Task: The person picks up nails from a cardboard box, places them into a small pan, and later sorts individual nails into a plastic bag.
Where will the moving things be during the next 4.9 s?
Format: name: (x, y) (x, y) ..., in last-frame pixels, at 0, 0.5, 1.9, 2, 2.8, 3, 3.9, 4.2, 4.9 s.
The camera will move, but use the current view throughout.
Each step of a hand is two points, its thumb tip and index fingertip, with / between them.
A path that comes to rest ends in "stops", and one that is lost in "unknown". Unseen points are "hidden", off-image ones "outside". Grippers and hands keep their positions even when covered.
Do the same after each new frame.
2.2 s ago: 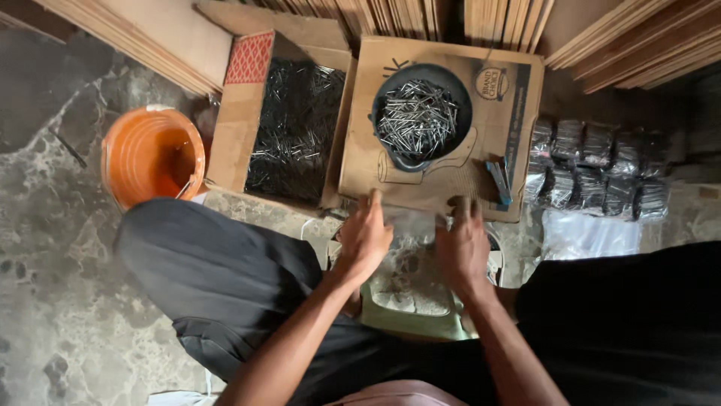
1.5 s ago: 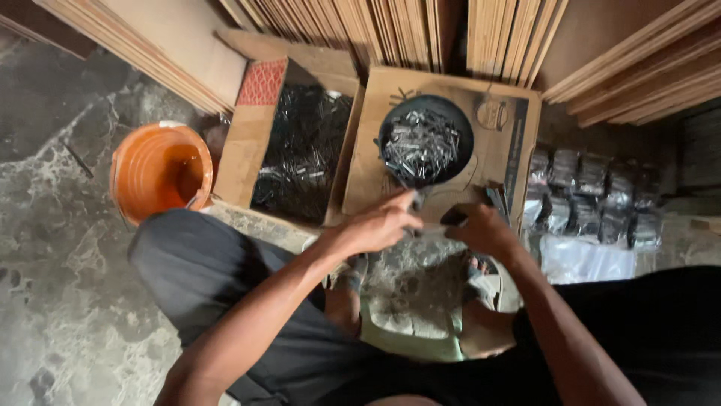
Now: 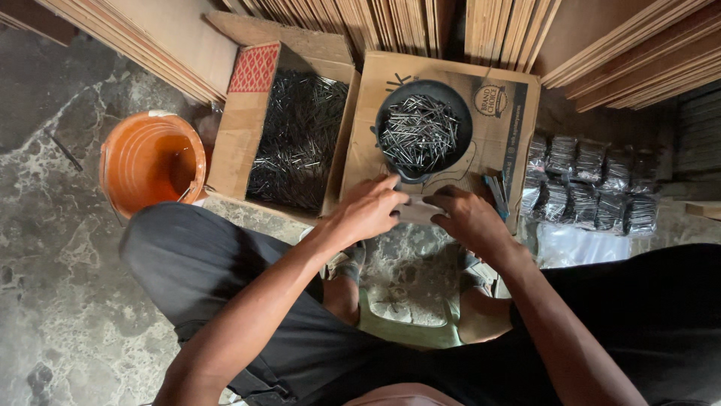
left hand: (396, 218)/(404, 202) (388, 214)/(384, 224) (379, 198)/(385, 199) stops
right hand: (435, 221)/(428, 200) (440, 215)/(429, 213) (434, 139)/(440, 126) (435, 134)/(441, 122) (444, 139)/(447, 131) (443, 132)/(446, 124) (427, 148)/(422, 120) (448, 144)/(441, 136) (445, 140)/(455, 129)

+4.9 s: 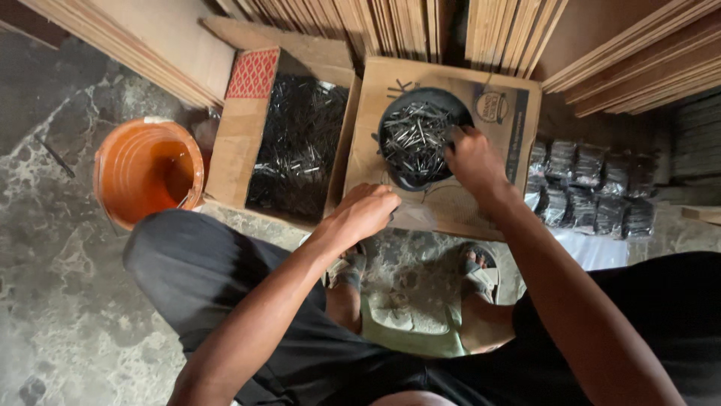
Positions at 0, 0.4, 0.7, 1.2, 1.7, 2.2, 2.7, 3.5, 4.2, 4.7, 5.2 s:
small bunch of metal nails: (448, 143) (438, 177) (425, 211) (419, 211) stops
left hand: (382, 209)/(386, 209) (385, 209)/(390, 208) (392, 216)/(394, 208) (394, 220)/(410, 209) (395, 214)/(411, 204) (391, 212)/(409, 197) (377, 215)/(381, 211) (392, 211)/(407, 201) (391, 210)/(406, 204) (391, 212)/(405, 205) (391, 217)/(403, 207)
right hand: (448, 148)/(458, 136) (440, 179)/(438, 173) (431, 218)/(431, 212) (430, 230)/(430, 228) (425, 224)/(421, 222) (419, 222)/(425, 219) (427, 214)/(422, 208) (434, 165)/(446, 159) (442, 158)/(446, 149) (452, 153)/(454, 143) (447, 160)/(453, 156)

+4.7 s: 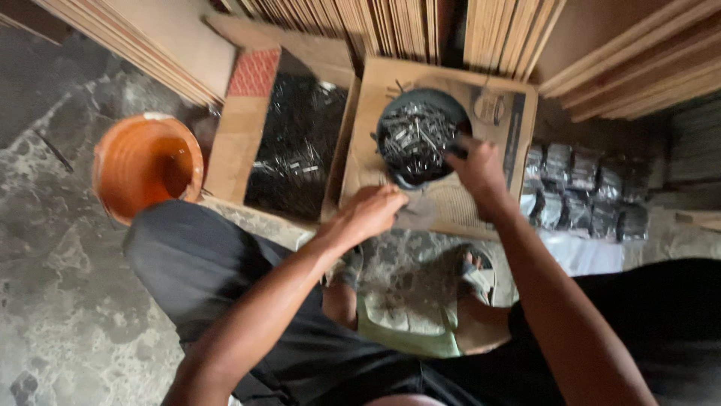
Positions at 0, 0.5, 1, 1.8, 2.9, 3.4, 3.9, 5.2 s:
small clear plastic bag: (419, 210) (417, 212) (410, 216) (410, 216) (415, 208) (414, 205) (409, 213) (403, 218)
small bunch of metal nails: hidden hidden hidden hidden (439, 142) (443, 182) (419, 202) hidden
left hand: (388, 211)/(402, 205) (388, 216)/(401, 207) (383, 213)/(393, 205) (383, 216)/(402, 203) (383, 208)/(395, 198) (376, 205)/(394, 192) (386, 208)/(395, 192) (378, 213)/(387, 212)
right hand: (449, 153)/(451, 144) (444, 160)/(450, 157) (425, 210)/(419, 202) (425, 223)/(431, 223) (439, 145)/(438, 138) (444, 188)/(443, 180) (421, 205)/(425, 201) (410, 226)/(418, 217)

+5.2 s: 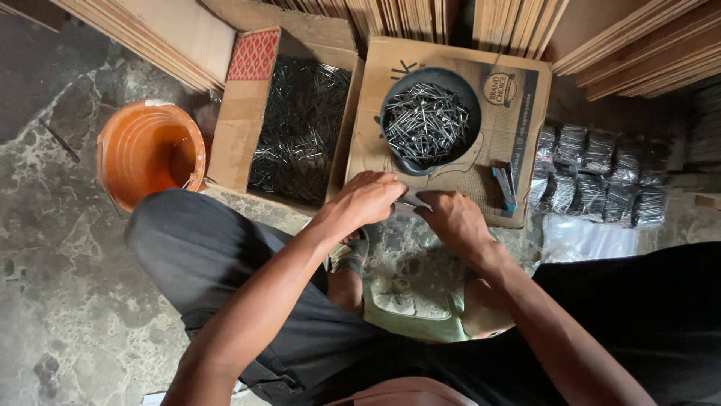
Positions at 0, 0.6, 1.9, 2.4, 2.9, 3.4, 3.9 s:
small clear plastic bag: (408, 204) (415, 190) (420, 185) (420, 182) (416, 185) stops
left hand: (382, 200)/(392, 198) (383, 187)/(384, 194) (381, 189)/(383, 194) (394, 186)/(389, 185) (390, 185)/(393, 185) (388, 191)/(390, 183) (380, 188)/(397, 180)
right hand: (415, 213)/(423, 204) (446, 220)/(439, 203) (447, 185)/(446, 178) (445, 146)/(451, 132) (450, 135)/(452, 126) (420, 188)/(415, 179) (427, 191)/(420, 187)

